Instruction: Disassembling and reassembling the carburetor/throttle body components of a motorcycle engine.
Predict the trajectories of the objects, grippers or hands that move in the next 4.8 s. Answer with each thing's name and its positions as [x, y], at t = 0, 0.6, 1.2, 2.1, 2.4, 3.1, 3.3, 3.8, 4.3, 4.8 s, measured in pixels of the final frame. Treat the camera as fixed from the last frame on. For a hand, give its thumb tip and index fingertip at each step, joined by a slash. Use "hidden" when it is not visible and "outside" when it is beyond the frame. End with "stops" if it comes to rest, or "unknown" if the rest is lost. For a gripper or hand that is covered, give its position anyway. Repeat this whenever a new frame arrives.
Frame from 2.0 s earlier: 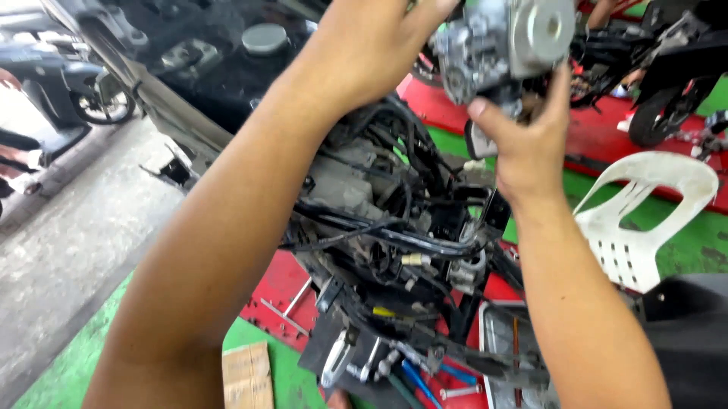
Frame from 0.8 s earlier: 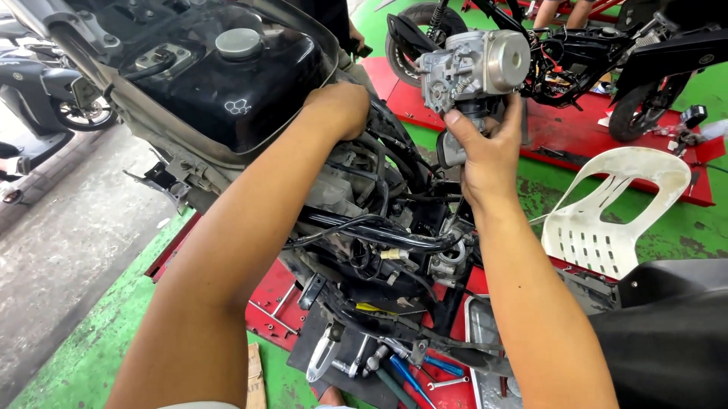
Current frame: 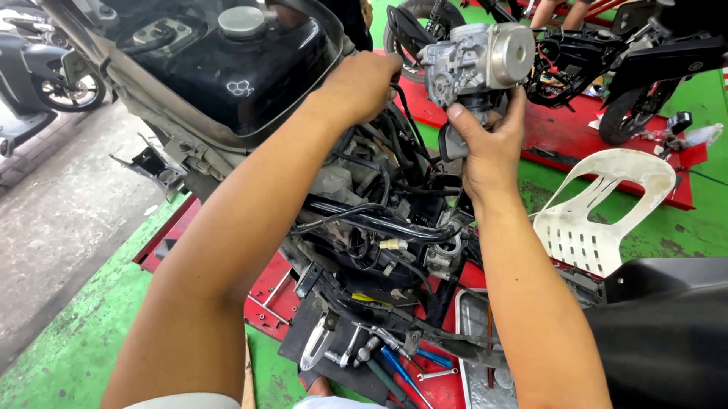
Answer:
silver carburetor with intake elbow: [473, 70] [466, 72] [506, 117] [577, 134] [558, 122] [547, 110] [542, 105] [521, 104] stops
black throttle cable: [400, 100] [394, 100] [427, 99] [513, 149] [509, 157] [489, 150] [488, 149] [483, 151] [485, 154] [443, 145]
left hand: [386, 90]/[390, 76] [397, 89]/[402, 82] [424, 105]/[444, 72] [512, 152]/[519, 142] [512, 164]/[511, 153] [497, 165]/[495, 150] [495, 163]/[492, 149] [492, 162]/[492, 152] [497, 164]/[495, 155] [500, 162]/[497, 153]
right hand: [452, 108]/[496, 74] [448, 108]/[493, 68] [508, 149]/[540, 88] [567, 165]/[588, 137] [547, 160]/[586, 127] [537, 143]/[571, 110] [533, 141]/[559, 111] [514, 144]/[542, 106] [512, 144]/[536, 104] [510, 144]/[530, 106]

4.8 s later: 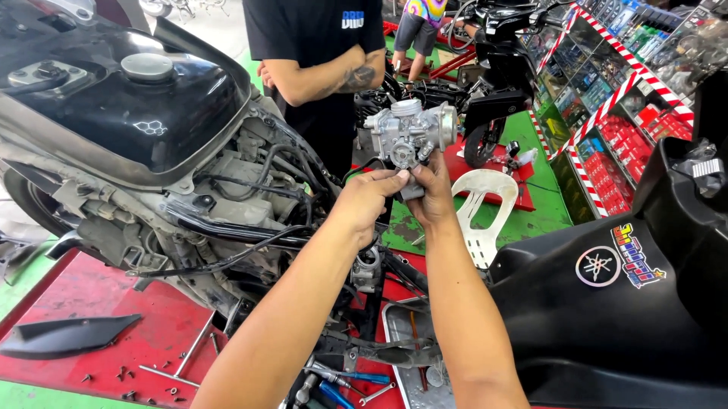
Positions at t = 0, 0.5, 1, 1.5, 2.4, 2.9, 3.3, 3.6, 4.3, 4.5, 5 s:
silver carburetor with intake elbow: [412, 136] [415, 143] [409, 167] [408, 160] [405, 158] [395, 159] [401, 161] [403, 162] [391, 162] stops
black throttle cable: [362, 169] [382, 178] [371, 182] [374, 176] [373, 176] [368, 185] [367, 183] [365, 180] [360, 181] stops
left hand: [408, 177]/[403, 172] [390, 181]/[382, 176] [377, 190]/[377, 179] [366, 183]/[372, 174] [369, 183]/[369, 170] [375, 192]/[363, 185] [369, 189]/[368, 180] [366, 190]/[365, 179] [351, 180]/[355, 163] [357, 182]/[361, 157] [357, 181]/[363, 170]
right hand: [412, 164]/[420, 136] [421, 169]/[430, 135] [413, 193]/[422, 147] [418, 183]/[424, 134] [419, 183]/[423, 133] [409, 186]/[412, 128] [412, 189]/[419, 126] [416, 190]/[425, 125] [409, 186]/[410, 123] [409, 184]/[409, 128] [408, 170]/[398, 131]

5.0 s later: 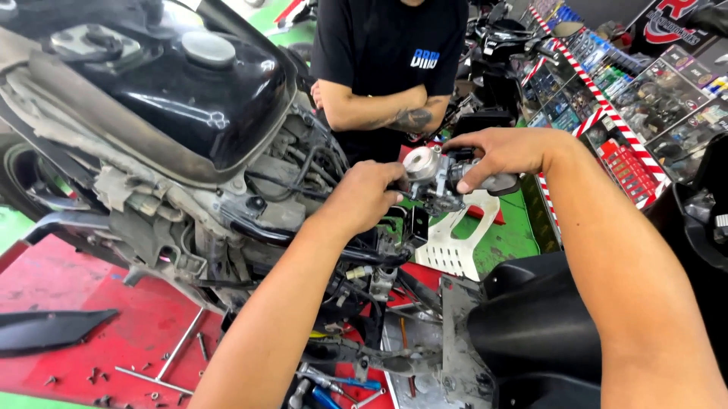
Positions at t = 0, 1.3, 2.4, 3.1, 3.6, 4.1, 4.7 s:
silver carburetor with intake elbow: [438, 177] [418, 150] [396, 129] stops
black throttle cable: [403, 192] hidden [372, 175] stops
left hand: [401, 193]/[407, 182] [416, 148]/[380, 140] [382, 111]/[353, 123] [381, 112]/[353, 128] stops
right hand: [462, 189]/[443, 147] [424, 168]/[414, 120] [373, 164]/[372, 164] [376, 167]/[379, 175] stops

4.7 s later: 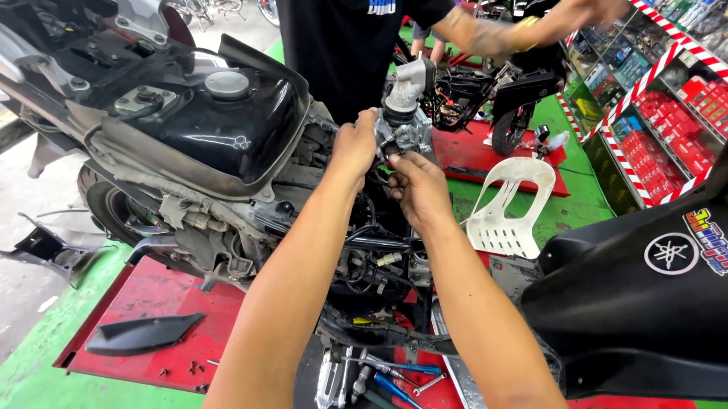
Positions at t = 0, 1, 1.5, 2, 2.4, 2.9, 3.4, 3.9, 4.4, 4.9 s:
silver carburetor with intake elbow: [402, 123] [402, 122] [400, 124] [404, 126] [404, 124] [410, 127] [405, 130] [407, 130] [394, 126] [386, 119]
black throttle cable: [384, 168] [386, 172] [384, 168] [398, 170] [396, 169] [401, 171] [404, 174] [408, 178] [393, 171] [384, 158]
left hand: [381, 107]/[361, 128] [383, 107]/[367, 131] [378, 110]/[361, 135] [401, 119]/[360, 127] [396, 117]/[359, 128] [401, 123]/[361, 129] [399, 121]/[361, 133] [407, 124]/[366, 136] [386, 117]/[363, 134] [369, 105]/[364, 126]
right hand: [388, 157]/[396, 165] [389, 158]/[390, 162] [391, 155]/[391, 162] [408, 158]/[406, 162] [407, 157]/[405, 163] [406, 157]/[410, 167] [409, 165]/[407, 171] [407, 162]/[406, 170] [409, 153]/[404, 166] [402, 144]/[399, 149]

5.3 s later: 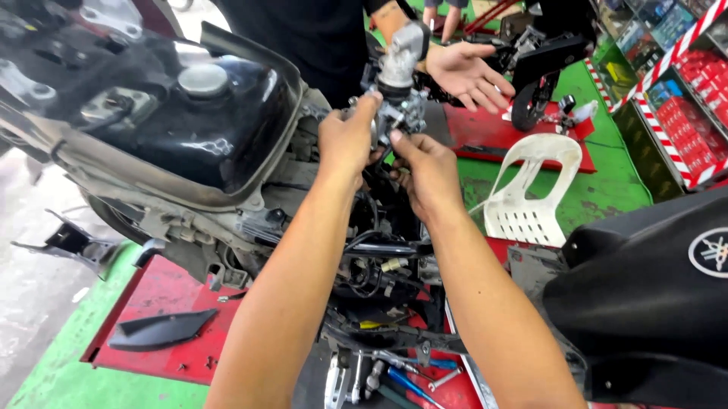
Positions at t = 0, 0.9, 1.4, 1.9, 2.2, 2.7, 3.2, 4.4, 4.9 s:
silver carburetor with intake elbow: [395, 102] [406, 106] [407, 110] [406, 113] [406, 113] [406, 114] [402, 112] [387, 97] [408, 102]
black throttle cable: [384, 155] [389, 156] [389, 159] [386, 161] [386, 162] [385, 163] [382, 163] [385, 163] [405, 159]
left hand: [382, 96]/[365, 118] [387, 102]/[374, 124] [388, 103]/[376, 126] [391, 104]/[377, 127] [388, 105]/[376, 127] [388, 105]/[374, 127] [387, 103]/[372, 126] [389, 95]/[365, 113] [422, 111]/[396, 109]
right hand: [394, 134]/[399, 147] [400, 142]/[401, 147] [403, 149]/[400, 148] [407, 151]/[402, 151] [404, 155]/[405, 154] [407, 148]/[404, 149] [405, 161]/[404, 149] [390, 155]/[386, 157] [421, 149]/[416, 142]

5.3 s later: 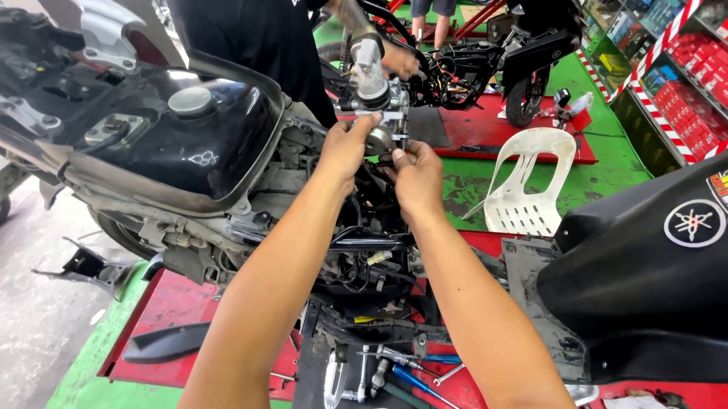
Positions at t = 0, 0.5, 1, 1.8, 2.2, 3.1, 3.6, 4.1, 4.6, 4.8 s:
silver carburetor with intake elbow: [377, 106] [372, 110] [404, 128] [388, 143] [373, 151] [383, 168] stops
black throttle cable: [384, 162] [379, 157] [378, 178] hidden hidden hidden hidden hidden hidden hidden
left hand: [381, 115]/[371, 125] [371, 114]/[369, 127] [382, 121]/[382, 128] [375, 127]/[376, 135] [378, 131]/[379, 138] [369, 141]/[379, 149] [371, 133]/[379, 150] [372, 132]/[377, 148] [370, 134]/[375, 150] [370, 137]/[379, 155]
right hand: [397, 149]/[398, 142] [399, 144]/[398, 142] [444, 111]/[456, 93] [389, 176]/[383, 160] [374, 176]/[372, 160] [377, 195]/[378, 177] [383, 201]/[384, 182] [385, 204]/[384, 183] [383, 199]/[383, 180] [383, 193]/[384, 182]

